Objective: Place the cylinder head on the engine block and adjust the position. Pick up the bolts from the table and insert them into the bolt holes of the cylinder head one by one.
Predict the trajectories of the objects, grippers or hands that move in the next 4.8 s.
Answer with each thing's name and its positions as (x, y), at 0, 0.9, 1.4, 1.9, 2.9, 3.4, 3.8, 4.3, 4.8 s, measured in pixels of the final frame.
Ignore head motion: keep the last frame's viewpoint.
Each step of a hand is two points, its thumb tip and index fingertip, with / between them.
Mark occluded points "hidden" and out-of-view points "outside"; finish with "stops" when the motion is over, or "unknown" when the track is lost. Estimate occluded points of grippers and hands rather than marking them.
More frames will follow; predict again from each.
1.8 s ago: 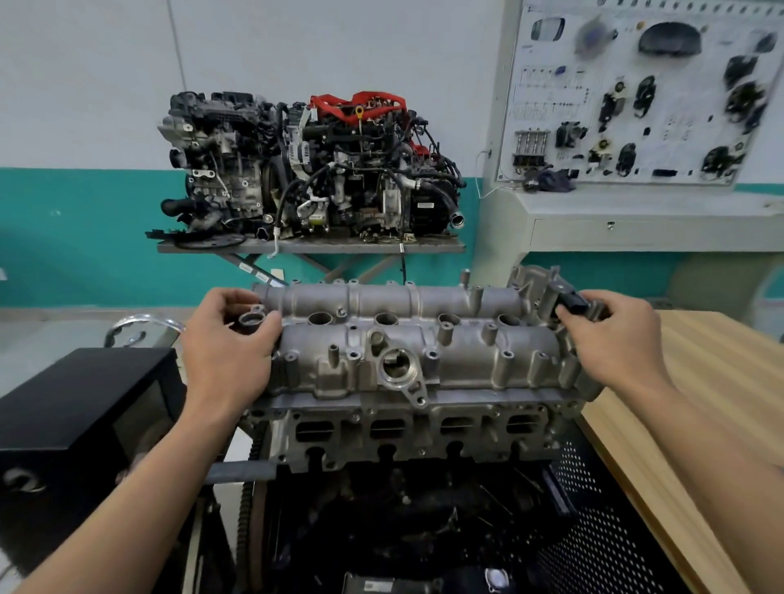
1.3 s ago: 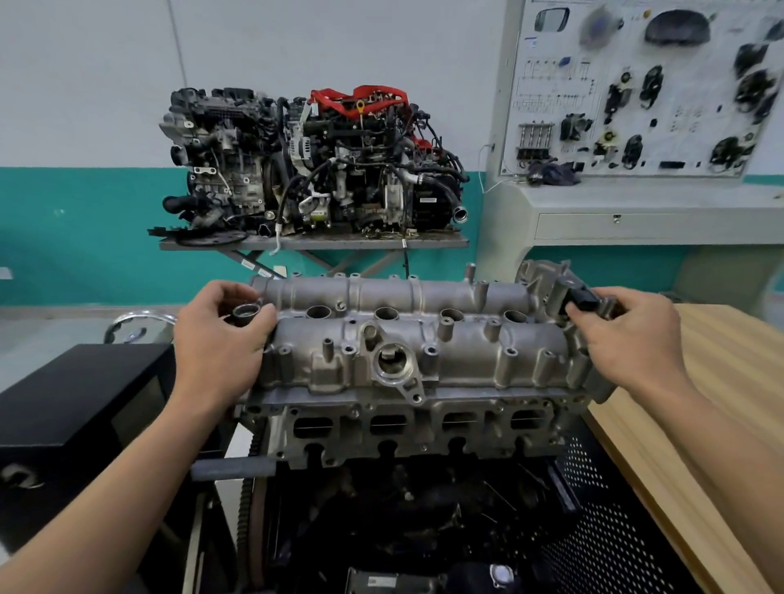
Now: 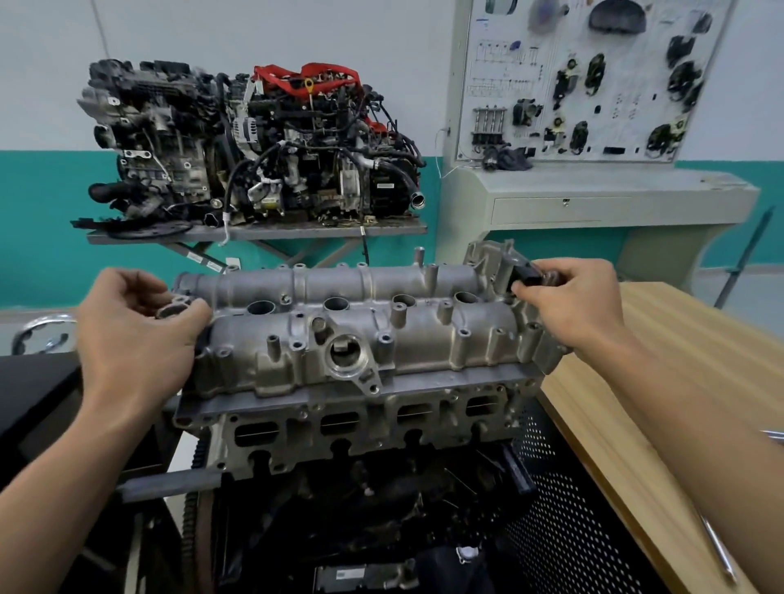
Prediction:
silver aluminium cylinder head cover: (355, 326) (343, 329) (338, 325) (373, 322) stops
left hand: (202, 297)/(166, 288) (194, 303)/(172, 305) (252, 274)/(225, 250) (750, 444)/(748, 429) outside outside outside (752, 442)/(759, 430) outside
right hand: (512, 285)/(514, 272) (516, 282)/(517, 271) (522, 296)/(519, 281) outside/(774, 401) outside outside outside outside outside/(780, 407)

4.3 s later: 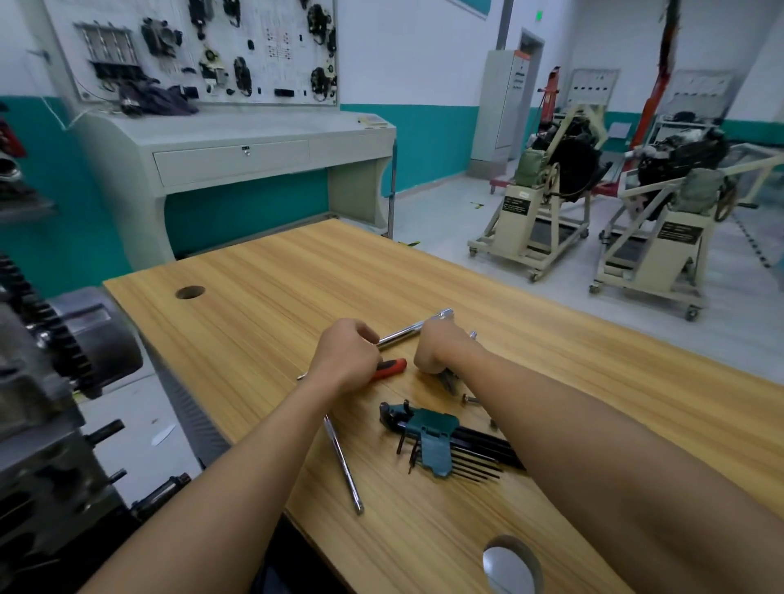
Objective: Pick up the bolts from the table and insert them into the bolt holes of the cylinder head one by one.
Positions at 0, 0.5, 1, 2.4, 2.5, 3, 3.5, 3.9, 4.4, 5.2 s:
bunch of long steel bolts: (446, 378) (388, 348) (358, 370) hidden hidden hidden hidden hidden hidden hidden
left hand: (373, 356)/(377, 342) (377, 284)/(422, 296) (319, 315)/(393, 338) unknown
right hand: (427, 354)/(431, 354) (382, 320)/(366, 328) (337, 328)/(352, 345) outside outside outside outside outside unknown

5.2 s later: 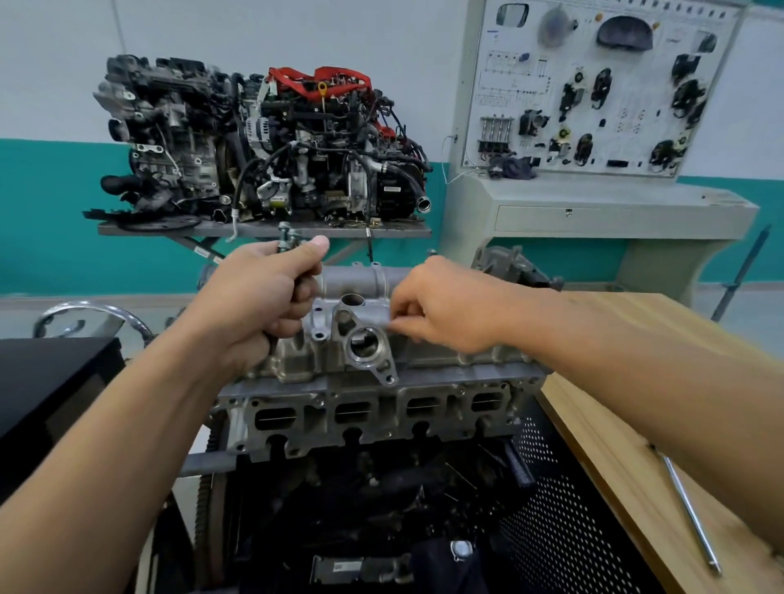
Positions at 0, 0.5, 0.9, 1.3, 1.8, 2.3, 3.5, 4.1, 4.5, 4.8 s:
bunch of long steel bolts: (288, 242) (275, 248) (284, 248) (296, 253) (290, 259) (272, 289) (220, 321) (211, 319) (194, 333) (187, 322)
left hand: (325, 238)/(311, 269) (313, 244)/(297, 276) (322, 246)/(306, 278) (333, 251)/(317, 282) (326, 260)/(311, 290) (276, 227)/(292, 288) (231, 276)/(241, 320) (204, 262)/(237, 319) (192, 266)/(235, 324) (188, 267)/(233, 317)
right hand: (388, 320)/(401, 329) (410, 309)/(436, 330) (399, 317)/(409, 326) (370, 299)/(425, 306) (376, 309)/(424, 319) (286, 267)/(304, 282) (316, 317)/(335, 313) (201, 297)/(217, 303) (202, 296)/(213, 304) (192, 281)/(215, 297)

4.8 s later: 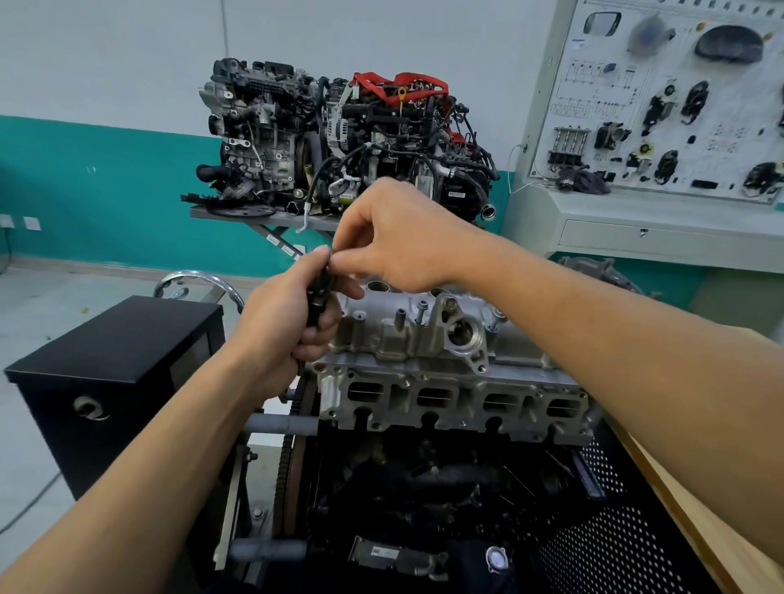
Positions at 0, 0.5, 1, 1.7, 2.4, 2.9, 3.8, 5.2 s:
bunch of long steel bolts: (318, 294) (267, 291) (281, 280) (298, 261) (296, 281) (293, 283) (284, 284) (292, 283)
long steel bolt: (328, 269) (346, 291) (338, 309) (341, 303) stops
left hand: (324, 247)/(357, 294) (271, 252)/(296, 289) (284, 241)/(309, 283) (341, 248)/(320, 291) (334, 263)/(327, 300) (314, 262)/(299, 304) (303, 265)/(291, 309) (310, 265)/(297, 311)
right hand: (332, 258)/(346, 275) (340, 253)/(350, 258) (330, 292)/(356, 308) (560, 195)/(565, 195) (594, 297)/(631, 328) (605, 298)/(641, 330) (602, 286)/(638, 304) (549, 316)/(583, 327)

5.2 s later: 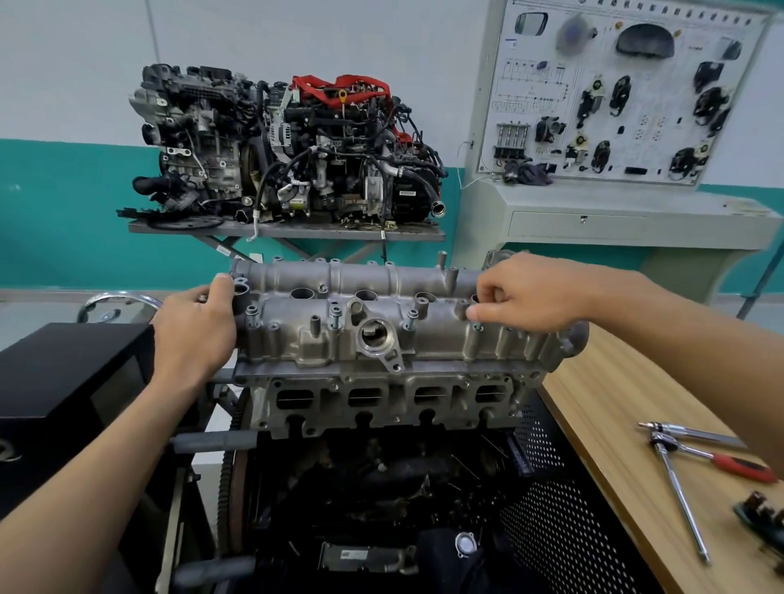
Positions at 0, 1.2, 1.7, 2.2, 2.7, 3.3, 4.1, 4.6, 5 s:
bunch of long steel bolts: (203, 298) (202, 298) (203, 298) (204, 297) (221, 260) (228, 284) (220, 277) (216, 222) (235, 191)
left hand: (223, 278)/(211, 325) (224, 276)/(207, 319) (224, 278)/(207, 317) (225, 273)/(212, 317) (269, 269)/(264, 280) (270, 304)/(252, 313) (256, 296)/(262, 262) (243, 256)/(252, 227) (265, 228)/(261, 203)
right hand: (461, 308)/(493, 316) (411, 322)/(400, 310) (382, 304)/(421, 306) (389, 312)/(410, 309) (392, 318)/(392, 309) (318, 324)/(340, 309) (285, 265)/(338, 306) (239, 209)/(261, 231) (247, 184)/(250, 192)

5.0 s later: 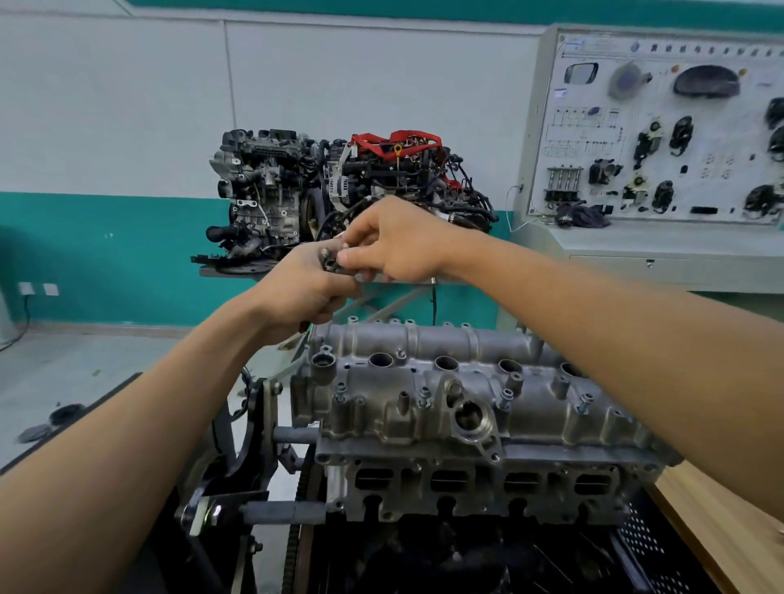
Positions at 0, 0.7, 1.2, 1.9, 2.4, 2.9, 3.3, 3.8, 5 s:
bunch of long steel bolts: (328, 262) (304, 316) (307, 316) (309, 305) (308, 306) (310, 308) (312, 306) (333, 303) (360, 312)
long steel bolt: (339, 258) (356, 303) (351, 318) (351, 319) (350, 318) (352, 318) (356, 315) (356, 315) hidden
long steel bolt: hidden hidden hidden hidden hidden hidden hidden (346, 254) (412, 313)
left hand: (353, 297)/(354, 275) (320, 247)/(336, 286) (321, 255)/(341, 289) (298, 237)/(339, 286) (300, 238)/(343, 288) (306, 240)/(343, 291) (310, 239)/(343, 289) (327, 229)/(369, 287) (373, 254)/(387, 301)
right hand: (340, 255)/(341, 262) (358, 282)/(369, 295) (345, 302)/(365, 313) (340, 304)/(362, 310) (335, 303)/(362, 309) (331, 296)/(366, 308) (337, 277)/(368, 303) (356, 226)/(362, 249) (397, 281)/(420, 311)

